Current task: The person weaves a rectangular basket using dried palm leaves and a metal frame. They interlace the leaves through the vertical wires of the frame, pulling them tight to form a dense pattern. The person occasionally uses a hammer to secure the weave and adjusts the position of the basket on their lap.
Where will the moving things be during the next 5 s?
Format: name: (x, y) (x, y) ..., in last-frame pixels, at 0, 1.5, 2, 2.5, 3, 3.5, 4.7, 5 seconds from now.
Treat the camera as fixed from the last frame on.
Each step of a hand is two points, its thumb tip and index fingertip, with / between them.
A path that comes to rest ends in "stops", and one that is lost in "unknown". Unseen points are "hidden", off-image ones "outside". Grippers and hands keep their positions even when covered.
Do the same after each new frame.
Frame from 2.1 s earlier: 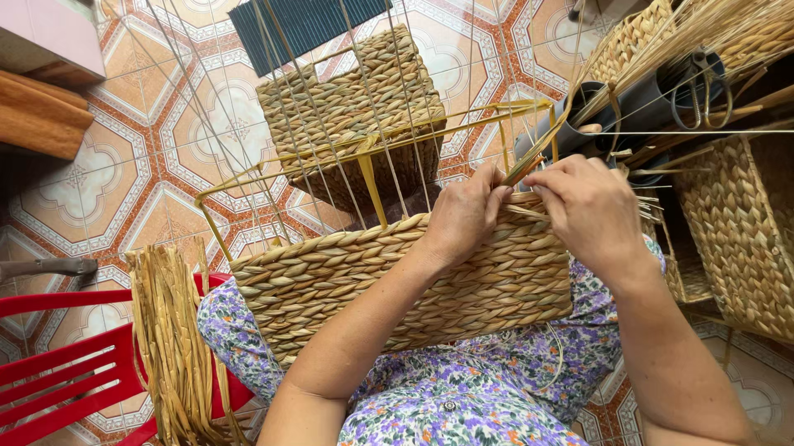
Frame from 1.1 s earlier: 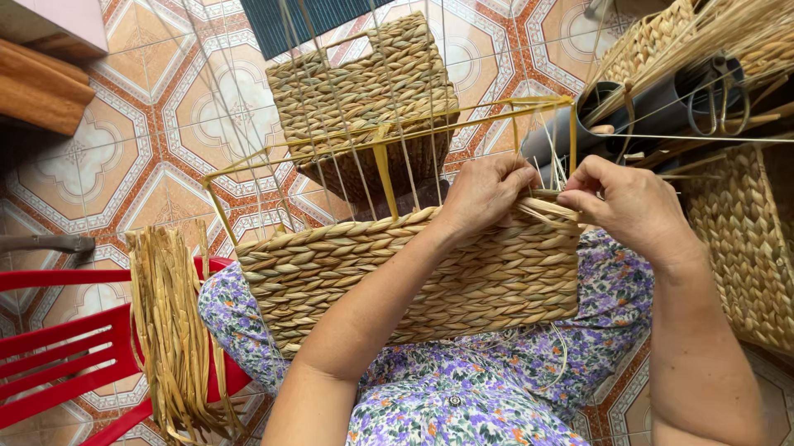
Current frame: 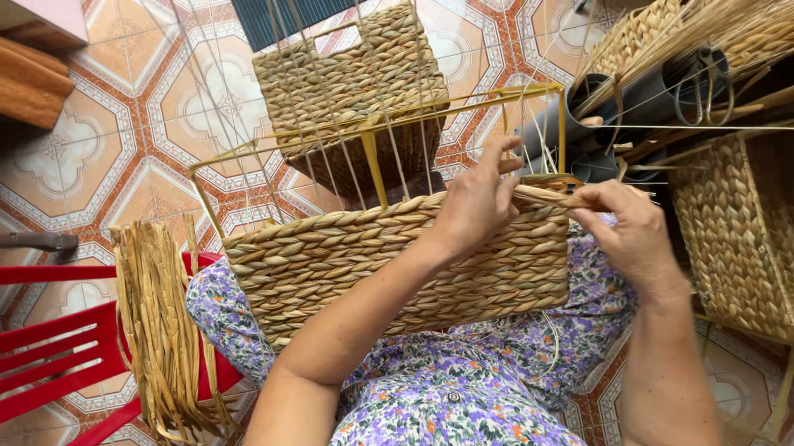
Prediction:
partly woven basket on metal frame: (397, 263) (402, 250) (399, 248) stops
short dried leaf strand: (546, 196) (603, 122) (640, 111) (562, 183) (562, 177) (563, 180) (564, 192) (575, 191)
left hand: (520, 173)/(517, 130) (528, 177)/(532, 160) (536, 165)/(532, 159) (538, 157)/(544, 158) (543, 162)/(541, 156) (542, 163)/(543, 163) stops
right hand: (571, 213)/(578, 198) (558, 132)/(556, 130) (616, 158)/(596, 149) (573, 177)/(575, 168) (564, 193)/(577, 183) (565, 193)/(566, 185) (565, 191)/(549, 190) (582, 155)/(571, 136)

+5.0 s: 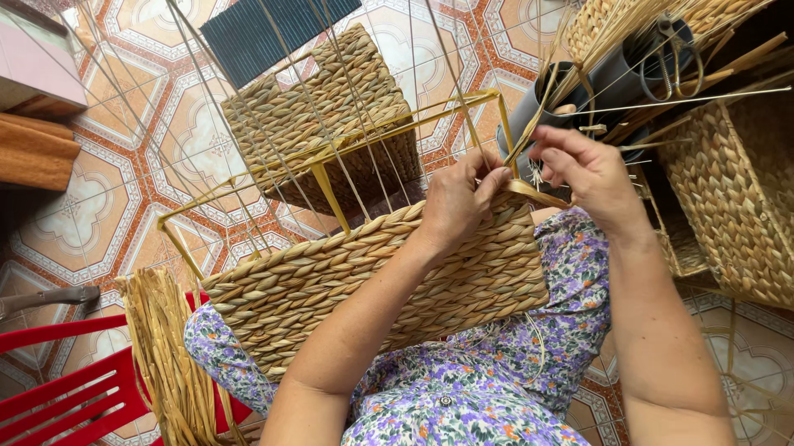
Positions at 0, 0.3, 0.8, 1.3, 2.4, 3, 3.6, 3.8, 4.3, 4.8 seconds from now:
thin pale binding strip: hidden hidden hidden hidden hidden (588, 17) (685, 65) (646, 143) (556, 325) (559, 290)
left hand: (507, 170)/(501, 171) (505, 165)/(495, 166) (502, 154)/(506, 152) (504, 167)/(505, 150) (473, 171)/(484, 158) (474, 171)/(484, 161) (498, 179)/(508, 167) (559, 203)/(565, 178) (524, 252)/(539, 247) (505, 274)/(520, 265)
right hand: (544, 155)/(531, 137) (517, 136)/(515, 121) (554, 127)/(542, 110) (667, 85)/(648, 86) (559, 41)/(555, 29) (571, 22)/(571, 31) outside unknown

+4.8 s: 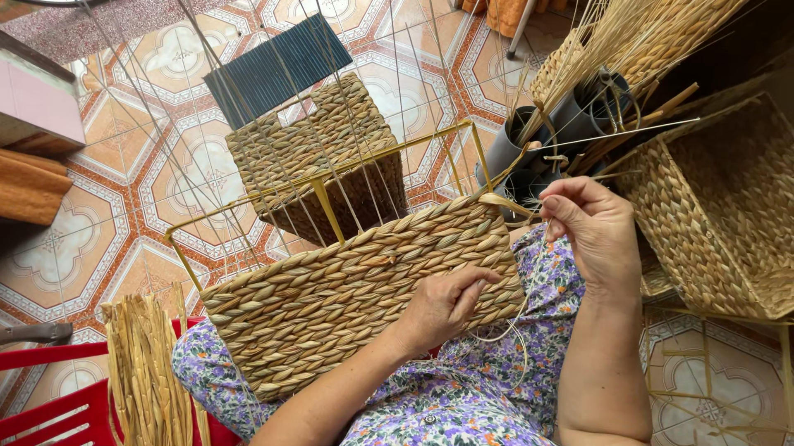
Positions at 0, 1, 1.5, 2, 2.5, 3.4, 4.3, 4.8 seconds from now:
thin pale binding strip: (527, 297) (475, 257) (433, 231) (600, 202) (552, 189) hidden hidden hidden
short dried leaf strand: (509, 204) (509, 204) (509, 204) (509, 204) (509, 204) (512, 209) (531, 134) (569, 125)
left hand: (479, 284)/(493, 276) (448, 193)/(466, 215) (331, 162)/(364, 170) (417, 173)/(418, 149) (474, 177)/(484, 164) (501, 191)/(500, 172) (488, 184)/(490, 163) (480, 171)/(462, 172)
right hand: (550, 198)/(548, 189) (502, 191)/(494, 165) (460, 229)/(459, 228) (673, 193)/(671, 200) (608, 173)/(604, 174) (513, 184)/(513, 172) (490, 175)/(492, 162) (503, 194)/(487, 179)

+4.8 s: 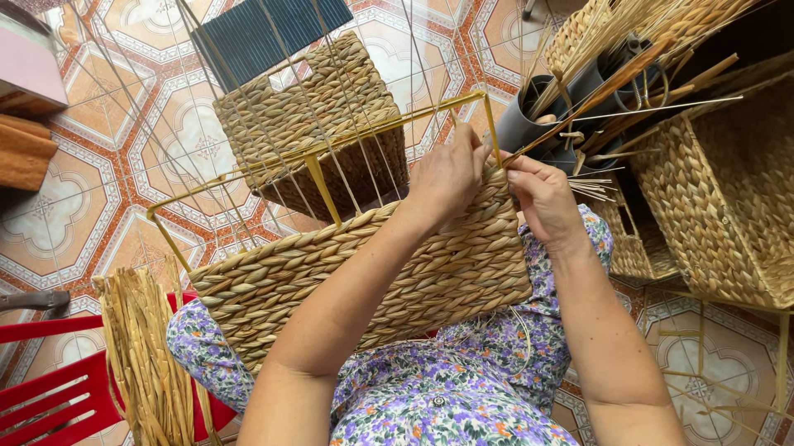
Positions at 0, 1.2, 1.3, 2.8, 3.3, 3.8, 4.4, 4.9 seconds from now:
partly woven basket on metal frame: (360, 264) (359, 271) (360, 268) (347, 292) (359, 286) (345, 280) (345, 280) (362, 263)
long dried leaf strand: hidden hidden hidden hidden (183, 364) outside (260, 306) (331, 283)
short dried leaf strand: (589, 102) (444, 253) (425, 265) (397, 304) (415, 298) (401, 309) (401, 309) (439, 278)
left hand: (488, 150)/(469, 150) (420, 296)/(442, 287) (405, 266)/(428, 250) (125, 300)/(123, 293) (194, 309)/(178, 318) (29, 313)/(40, 302) (377, 283)/(377, 244) (483, 184)/(480, 170)
right hand: (512, 174)/(495, 159) (485, 169)/(479, 156) (482, 164)/(481, 154) (542, 163)/(545, 148) (560, 166)/(552, 177) unknown

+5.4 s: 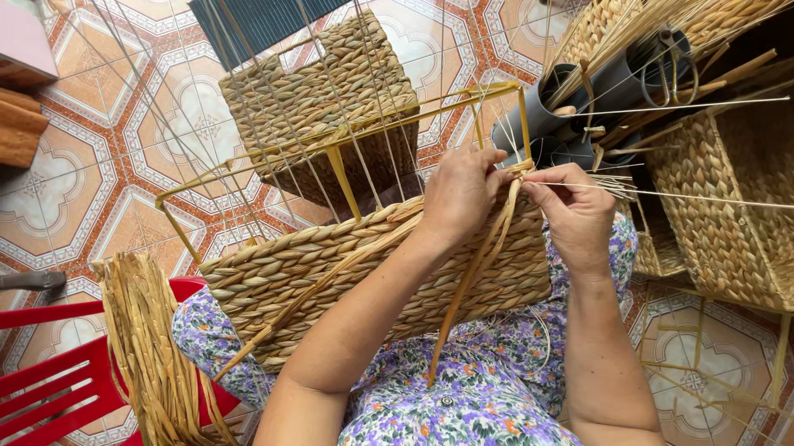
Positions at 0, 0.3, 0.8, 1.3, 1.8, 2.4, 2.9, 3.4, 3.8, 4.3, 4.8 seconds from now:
long dried leaf strand: (347, 263) (344, 271) (334, 287) (394, 253) (277, 350) (361, 258) (473, 187) (309, 122) (173, 114) (300, 224) (295, 230)
short dried leaf strand: (469, 273) (465, 276) (492, 183) (388, 140) (601, 199) (466, 201) hidden hidden hidden hidden hidden
left hand: (509, 172)/(502, 161) (511, 171)/(503, 164) (465, 204)/(463, 190) (468, 169)/(485, 171) (489, 180)/(506, 174) (458, 174)/(456, 157) (450, 200)/(458, 181) (462, 166)/(464, 166) (424, 151)/(444, 140) (451, 208)/(429, 182) (429, 184)/(430, 173)
right hand: (526, 181)/(530, 175) (515, 168)/(517, 159) (519, 156)/(512, 144) (496, 158)/(496, 149) (492, 154)/(493, 153) (493, 165)/(485, 154) (501, 152)/(493, 143) (480, 160)/(475, 151) (472, 162)/(464, 159) (463, 156)/(460, 149) (451, 187)/(443, 170)

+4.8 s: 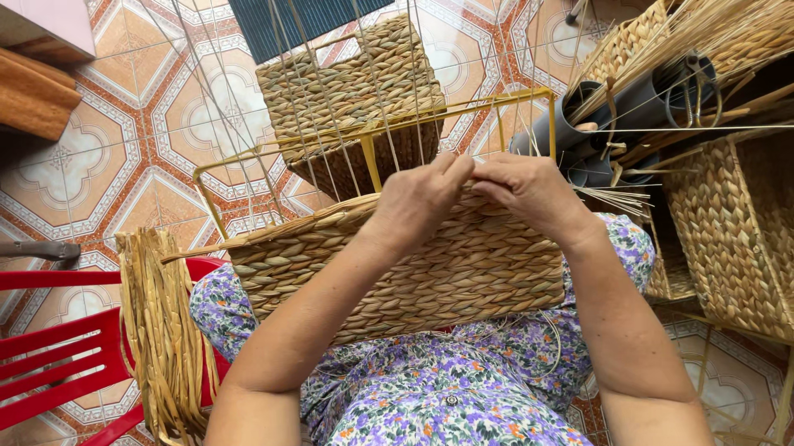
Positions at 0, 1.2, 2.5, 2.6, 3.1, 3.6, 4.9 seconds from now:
long dried leaf strand: (323, 216) (332, 272) (300, 161) (317, 136) (454, 203) (345, 234) (426, 177)
left hand: (457, 181)/(460, 170) (446, 190)/(445, 176) (446, 176)/(432, 170) (452, 176)/(439, 173) (443, 163)/(442, 127) (454, 203)/(425, 189) (424, 179)/(417, 173)
right hand: (478, 186)/(472, 168) (479, 172)/(478, 166) (457, 177)/(456, 166) (464, 173)/(463, 168) (455, 177)/(441, 173) (451, 169)/(452, 164) (436, 184)/(433, 174)

